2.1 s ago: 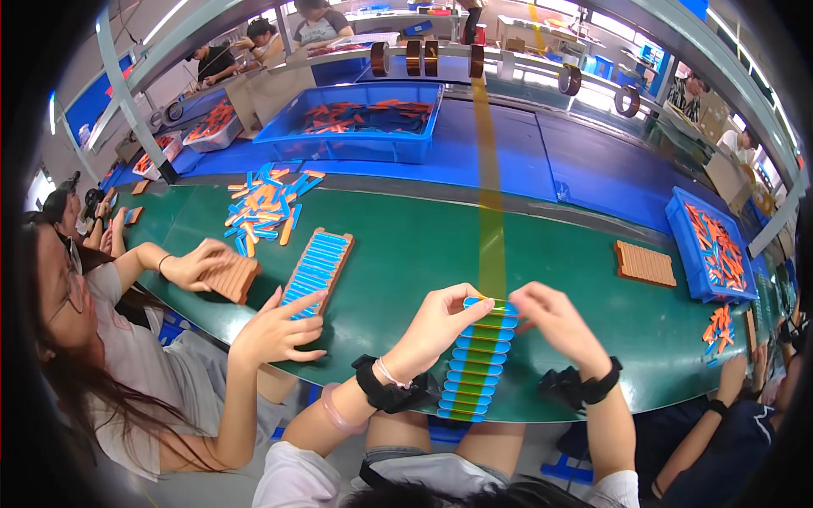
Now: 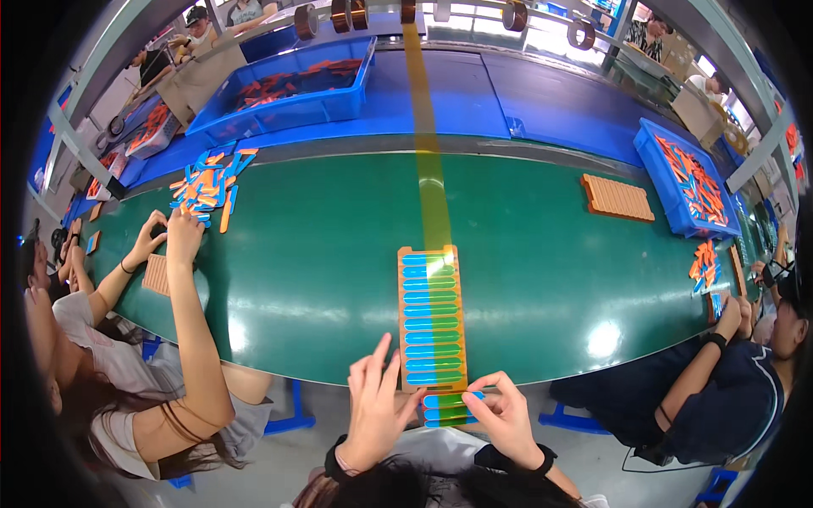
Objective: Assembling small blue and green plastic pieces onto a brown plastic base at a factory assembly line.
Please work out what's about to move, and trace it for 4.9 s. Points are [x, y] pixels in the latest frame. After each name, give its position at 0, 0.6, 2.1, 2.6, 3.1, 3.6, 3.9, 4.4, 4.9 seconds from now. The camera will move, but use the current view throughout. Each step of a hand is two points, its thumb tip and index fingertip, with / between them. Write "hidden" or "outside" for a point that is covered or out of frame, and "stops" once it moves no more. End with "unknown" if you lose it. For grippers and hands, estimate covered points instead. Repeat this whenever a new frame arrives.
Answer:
amber tape strip with blue pieces: [450, 409] [450, 403] [439, 318] [446, 316] [459, 299] [482, 311] [465, 314] [434, 316] [436, 356]
brown ridged plastic tray: [432, 317] [439, 314] [429, 314] [429, 314] [429, 314] [415, 297] [320, 203] [305, 188] [305, 188]
left hand: [415, 396]/[396, 350] [419, 401]/[412, 360] [432, 181]/[440, 190] [435, 206]/[438, 213] [426, 119]/[448, 135] [436, 344]/[442, 283] [348, 213]/[319, 180] [426, 246]/[425, 259] [438, 335]/[432, 339]
right hand: [466, 399]/[473, 387] [465, 392]/[482, 382] [439, 367]/[456, 346] [433, 222]/[450, 213] [508, 218]/[474, 225] [526, 244]/[502, 248] [491, 247]/[471, 254] [442, 236]/[434, 253] [457, 328]/[459, 337]

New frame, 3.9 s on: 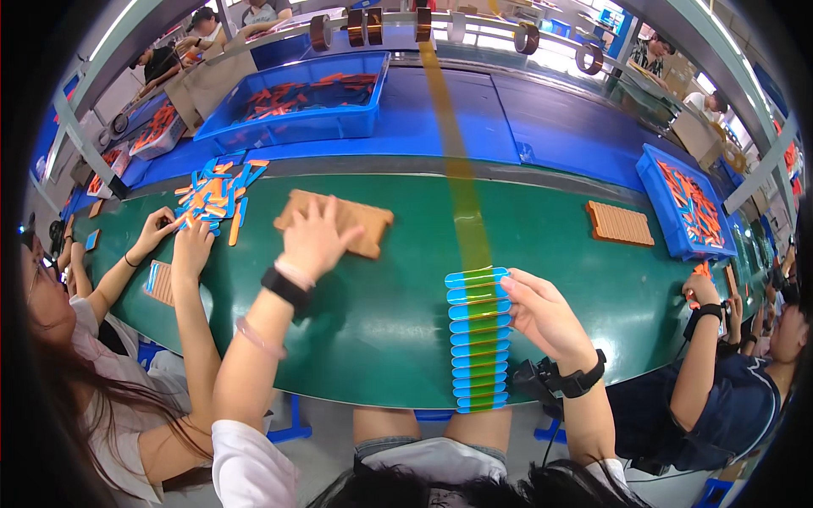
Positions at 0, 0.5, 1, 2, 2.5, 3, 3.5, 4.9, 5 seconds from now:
amber tape strip with blue pieces: [479, 338] [451, 340] [454, 378] [456, 384] [452, 388] [448, 393] stops
brown ridged plastic tray: [334, 224] [319, 208] stops
left hand: [361, 235]/[332, 199] [446, 275]/[444, 287] [457, 359]/[451, 362] [439, 398]/[435, 392] [443, 394]/[441, 387] [443, 393]/[438, 384] [438, 388]/[436, 381] [431, 394]/[432, 387] [431, 394]/[434, 387]
right hand: [505, 277]/[486, 282] [461, 266]/[452, 281] [475, 353]/[475, 360] [465, 401]/[471, 398] [469, 393]/[475, 391] [459, 397]/[465, 391] stops

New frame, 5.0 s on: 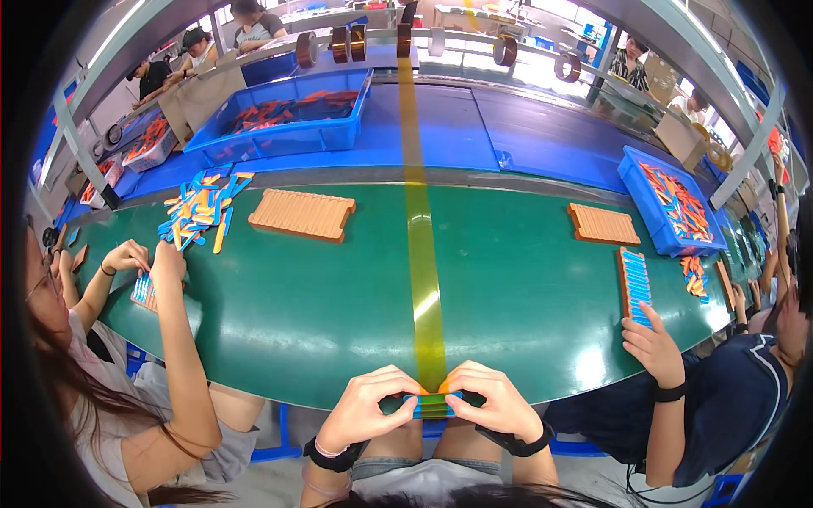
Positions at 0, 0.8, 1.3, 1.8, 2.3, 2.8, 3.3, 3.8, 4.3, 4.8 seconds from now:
amber tape strip with blue pieces: [432, 404] [431, 403] [412, 405] [380, 427] [470, 434] [459, 425] [453, 412] [450, 408] [446, 379] [444, 342]
brown ridged plastic tray: [634, 287] [634, 287] [537, 322] [426, 350] [425, 352] [436, 340] [442, 324] stops
left hand: [415, 401]/[418, 394] [418, 400]/[415, 395] [398, 403]/[398, 400] [365, 421]/[367, 425] [408, 436]/[380, 375] [423, 425]/[392, 360] [419, 415]/[405, 345] [409, 422]/[426, 393] [407, 413]/[439, 389] [414, 422]/[451, 390]
right hand: [449, 401]/[449, 394] [560, 375]/[616, 336] [521, 394]/[583, 329] [429, 432]/[451, 386] [504, 424]/[499, 421] [480, 414]/[484, 404] [472, 397]/[485, 388] [470, 395]/[485, 390] [471, 393]/[484, 390] [499, 376]/[510, 364]

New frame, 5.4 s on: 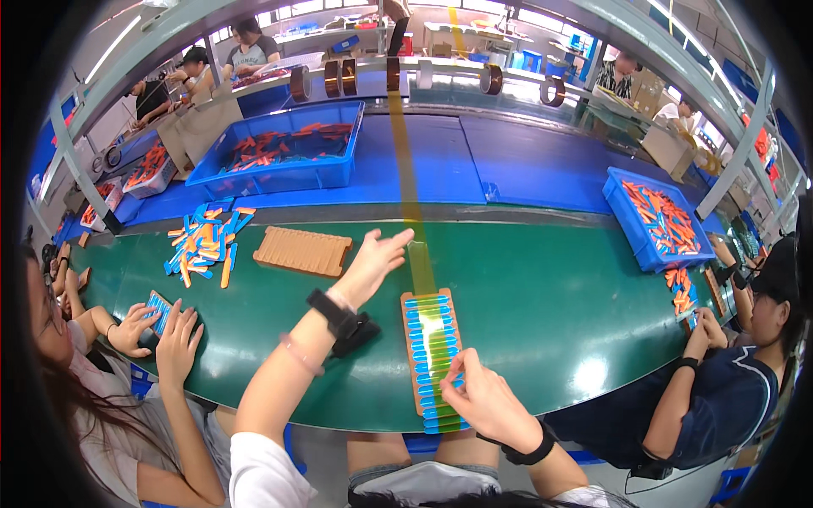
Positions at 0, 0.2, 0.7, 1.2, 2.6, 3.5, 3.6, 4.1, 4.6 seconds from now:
amber tape strip with blue pieces: [434, 362] [436, 358] [446, 366] [437, 355] [400, 364] [434, 424] stops
left hand: [412, 239]/[392, 232] [419, 238]/[425, 243] [429, 261]/[431, 265] [409, 232]/[425, 243] [389, 292]/[394, 300] [432, 430]/[425, 424] stops
right hand: [447, 383]/[460, 368] [441, 381]/[457, 365] [424, 269]/[441, 264] [468, 301]/[483, 273] [406, 298]/[406, 314] [445, 427]/[449, 425] stops

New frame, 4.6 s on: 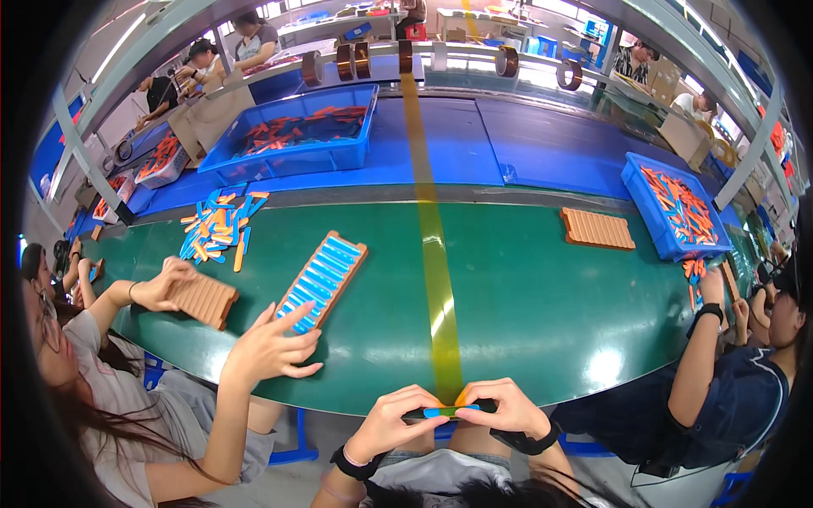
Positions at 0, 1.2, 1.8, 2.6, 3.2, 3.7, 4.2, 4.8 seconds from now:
amber tape strip with blue pieces: [450, 411] [454, 414] [457, 426] [452, 421] [451, 398] [442, 354] [447, 348] [443, 348]
brown ridged plastic tray: [320, 284] [339, 297] [392, 348] [423, 345] [443, 342] [442, 345] [308, 219] [308, 219]
left hand: [443, 422]/[441, 409] [392, 337]/[334, 322] [396, 418]/[373, 382] unknown
right hand: [460, 415]/[465, 411] [465, 417]/[472, 413] [464, 419]/[465, 416] [465, 408]/[482, 400] [467, 406]/[484, 401] [466, 390]/[490, 373] [458, 376]/[470, 364] [441, 338]/[454, 317]

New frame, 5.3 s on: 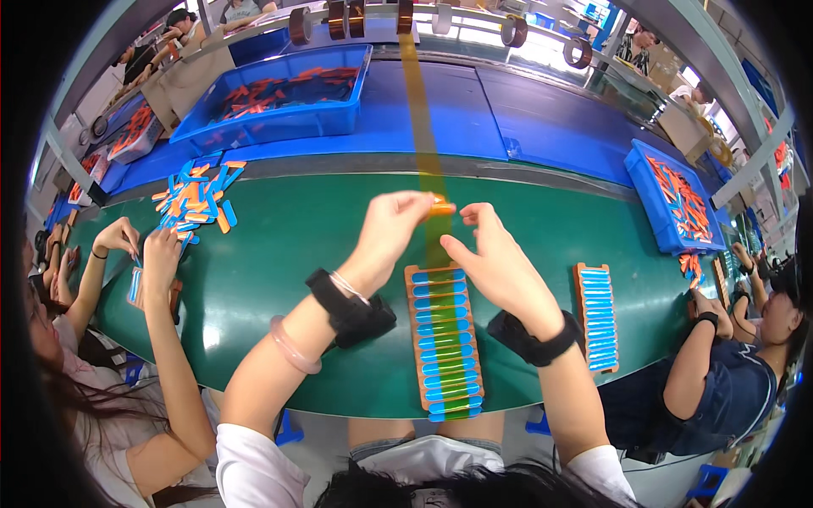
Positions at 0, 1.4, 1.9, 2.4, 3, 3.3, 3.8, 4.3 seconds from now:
amber tape strip with blue pieces: [445, 343] [442, 343] [412, 346] [448, 393] [461, 432] [464, 428] [462, 420] [451, 361]
brown ridged plastic tray: [597, 317] [561, 320] [453, 322] [447, 314] [441, 318] [448, 345] stops
left hand: [430, 195]/[440, 204] [425, 270]/[439, 270] [404, 271]/[406, 280] [442, 393]/[436, 391] [427, 393]/[415, 353] [434, 431]/[424, 384] [426, 431]/[433, 421] [423, 435]/[425, 436]
right hand: [448, 238]/[467, 215] [563, 383]/[602, 332] [454, 339]/[470, 298] [457, 387]/[449, 387] [471, 428]/[468, 421] [480, 417]/[486, 405] [477, 415]/[495, 407] [496, 403]/[513, 396]

